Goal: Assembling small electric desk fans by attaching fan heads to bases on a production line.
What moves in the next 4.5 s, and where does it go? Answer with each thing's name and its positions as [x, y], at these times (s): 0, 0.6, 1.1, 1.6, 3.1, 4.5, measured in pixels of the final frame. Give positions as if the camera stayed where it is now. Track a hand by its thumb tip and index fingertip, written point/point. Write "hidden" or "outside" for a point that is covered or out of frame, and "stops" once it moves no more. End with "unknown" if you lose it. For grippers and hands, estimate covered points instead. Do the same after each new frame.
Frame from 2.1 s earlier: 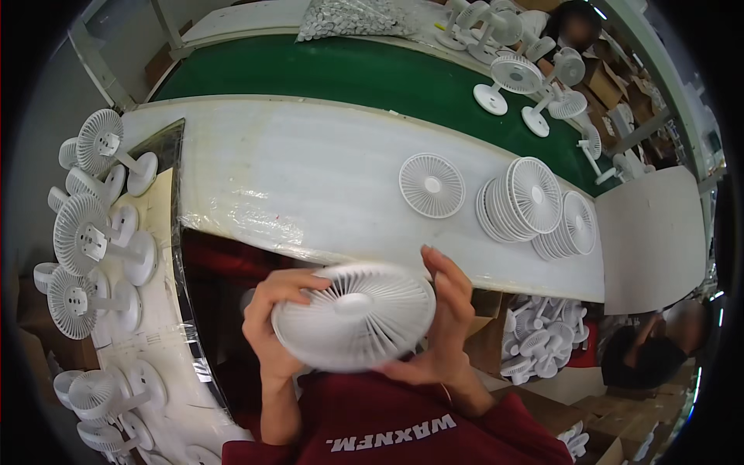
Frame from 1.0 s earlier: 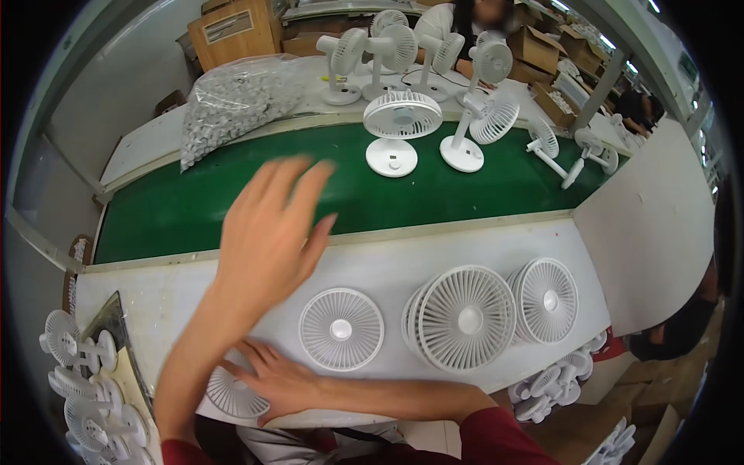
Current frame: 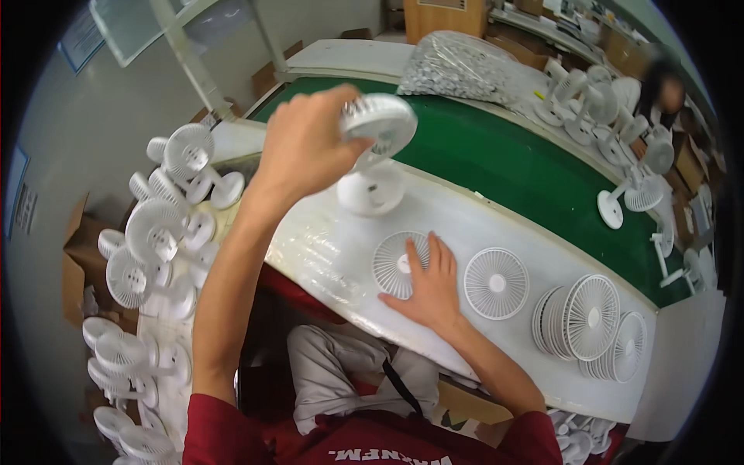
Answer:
round white fan front grille: [403, 264] [462, 225] [468, 239] [450, 331] [402, 401] [505, 425]
small white desk fan: [375, 149] [396, 188] [382, 259] [376, 296] [386, 426] outside
left hand: [359, 143]/[352, 114] [397, 183]/[383, 155] [398, 247]/[369, 220] [387, 287]/[366, 252] [381, 402]/[391, 360] outside/[422, 381]
right hand: [385, 294]/[408, 242] [449, 248]/[468, 208] [493, 278]/[464, 220] [403, 401]/[475, 293] [392, 439]/[408, 370] [436, 450]/[489, 362]

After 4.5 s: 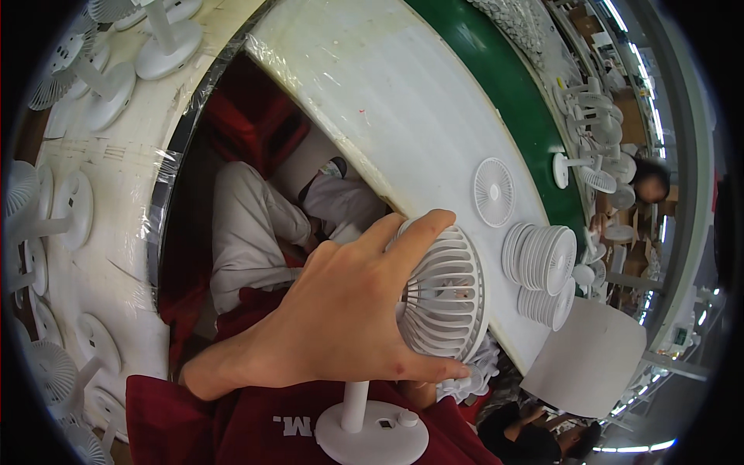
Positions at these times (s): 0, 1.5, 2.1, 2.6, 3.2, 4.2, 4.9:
round white fan front grille: [477, 293] [438, 292] [464, 293] [487, 298] [529, 305] [349, 285] [301, 279]
small white desk fan: [413, 331] [394, 325] [413, 326] [430, 335] [468, 348] [321, 302] [294, 277]
left hand: [438, 354]/[440, 226] [413, 350]/[424, 225] [454, 352]/[434, 222] [462, 358]/[451, 236] [494, 365]/[490, 238] [352, 296]/[361, 212] [286, 302]/[300, 251]
right hand: [398, 310]/[437, 240] [389, 378]/[431, 245] [425, 359]/[448, 232] [464, 309]/[447, 253] [446, 351]/[468, 249] [327, 339]/[359, 245] [351, 258]/[324, 256]

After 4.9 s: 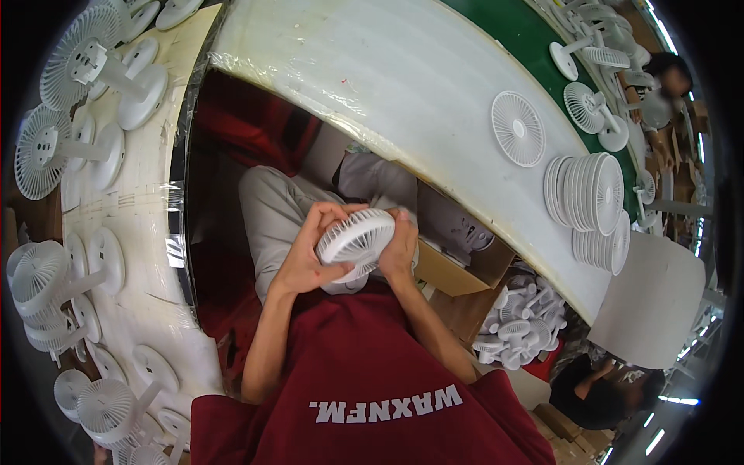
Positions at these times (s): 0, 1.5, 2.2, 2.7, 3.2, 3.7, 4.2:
round white fan front grille: [359, 246] [287, 230] [298, 222] [119, 365] [148, 441] outside outside
small white desk fan: [352, 246] [306, 242] [312, 235] [116, 368] [155, 440] outside outside
small white desk fan with grille: [122, 401] [122, 401] [122, 401] [122, 401] [122, 401] [122, 401] [113, 358]
left hand: [349, 272]/[350, 221] [261, 217]/[277, 199] [277, 227]/[274, 190] [160, 382]/[74, 350] [162, 454]/[112, 442] outside outside
right hand: [403, 215]/[377, 218] [270, 263]/[263, 217] [305, 225]/[297, 170] [424, 81]/[424, 81] [424, 85]/[420, 81] [395, 85]/[390, 80] [196, 297]/[155, 290]

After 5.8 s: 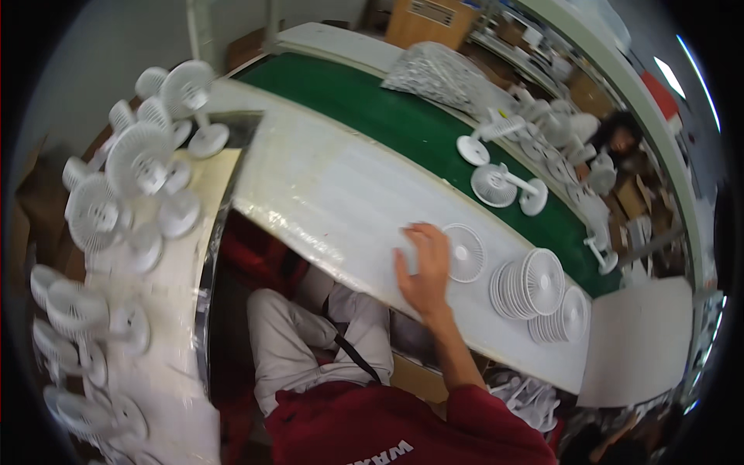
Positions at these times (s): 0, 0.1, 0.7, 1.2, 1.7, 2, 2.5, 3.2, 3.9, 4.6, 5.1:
round white fan front grille: [463, 252] [457, 251] [403, 229] [405, 233] [421, 241] [430, 230] [422, 245] [323, 352] [309, 368] [330, 323] [317, 310]
small white desk fan: [491, 134] [491, 134] [491, 134] [486, 139] [383, 169] [334, 203] [324, 249] [312, 370] [295, 393] [307, 365] [299, 351]
right hand: [393, 258]/[401, 231] [434, 261]/[453, 235] [386, 243]/[406, 224] [405, 241]/[420, 226] [430, 235]/[435, 215] [416, 234]/[451, 215] [381, 276]/[440, 222] [310, 382]/[351, 330] [311, 406]/[316, 338] [331, 359]/[335, 289] [319, 342]/[321, 277]

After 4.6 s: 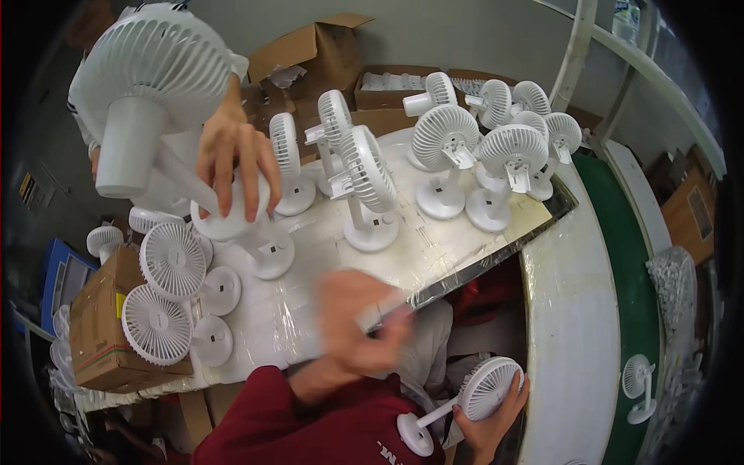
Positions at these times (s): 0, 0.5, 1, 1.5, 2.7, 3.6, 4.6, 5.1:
round white fan front grille: [493, 389] [494, 373] [500, 374] [529, 377] [536, 379] [600, 371] [595, 391] [592, 403]
small white desk fan: [467, 403] [472, 388] [478, 386] [504, 389] [511, 391] [577, 379] [569, 398] [564, 409]
larger white desk fan: [169, 128] [205, 149] [229, 144] [230, 147] [260, 139] [254, 144] [243, 150] [275, 214]
left hand: [400, 312]/[393, 297] [233, 190]/[210, 179] [244, 207]/[229, 180] [244, 203]/[223, 167] [280, 197]/[265, 159] [278, 194]/[266, 161] [248, 199]/[235, 158] [260, 268]/[252, 234]
right hand: [455, 407]/[517, 373] [460, 389]/[516, 356] [470, 390]/[529, 362] [494, 390]/[556, 365] [503, 389]/[561, 364] [578, 377]/[616, 368] unknown

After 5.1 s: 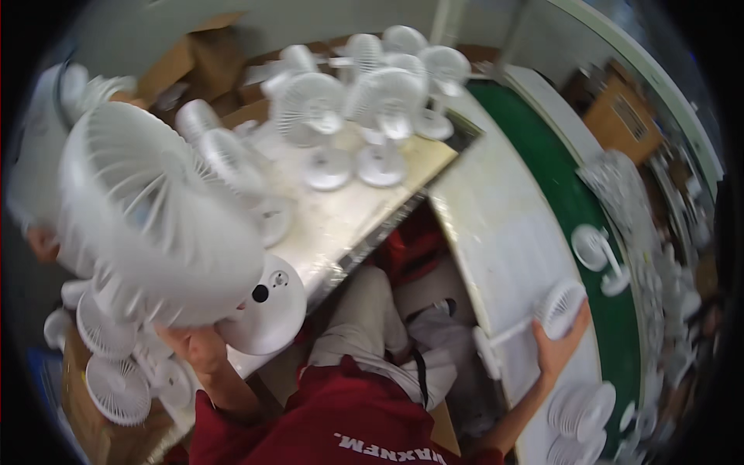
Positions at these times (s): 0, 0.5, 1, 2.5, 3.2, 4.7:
round white fan front grille: [565, 310] [502, 391] [496, 382] [553, 410] [501, 413] [422, 389]
small white desk fan: [539, 324] [474, 394] [472, 386] [493, 439] [452, 431] [410, 388]
larger white desk fan: [186, 238] [506, 177] [506, 184] [523, 182] stops
left hand: [195, 295]/[176, 265] [486, 196]/[483, 183] [477, 213]/[471, 198] [504, 454]/[523, 352] [460, 450]/[503, 355] [415, 395]/[449, 362]
right hand: [532, 326]/[580, 298] [457, 396]/[535, 377] [451, 389]/[529, 371] [533, 449]/[527, 362] outside/[512, 373] [471, 380]/[448, 369]

